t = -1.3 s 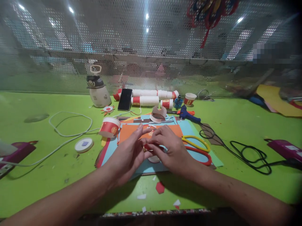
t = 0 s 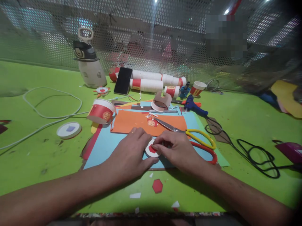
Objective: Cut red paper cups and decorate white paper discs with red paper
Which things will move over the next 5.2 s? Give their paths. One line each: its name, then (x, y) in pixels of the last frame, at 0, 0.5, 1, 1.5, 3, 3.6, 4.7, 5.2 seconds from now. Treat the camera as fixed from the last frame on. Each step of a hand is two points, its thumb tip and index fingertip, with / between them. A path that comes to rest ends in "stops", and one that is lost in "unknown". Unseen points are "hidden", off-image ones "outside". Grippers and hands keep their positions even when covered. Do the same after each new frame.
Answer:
left hand: (155, 157)/(152, 146) (155, 157)/(151, 148) (153, 157)/(152, 149) (155, 157)/(152, 148) (151, 157)/(154, 144) (151, 156)/(154, 152) (151, 157)/(156, 136) (153, 158)/(155, 136)
right hand: (156, 146)/(154, 148) (163, 145)/(160, 148) (157, 171)/(151, 157) (156, 175)/(151, 155) (159, 169)/(155, 152) (159, 167)/(154, 152) (168, 154)/(166, 155) (162, 162)/(156, 154)

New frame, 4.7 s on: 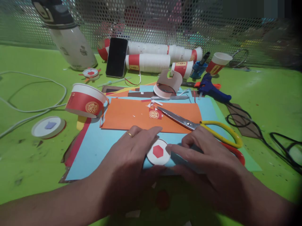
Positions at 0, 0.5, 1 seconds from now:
right hand: (176, 162)/(174, 161) (168, 172)/(160, 158) (161, 181)/(155, 155)

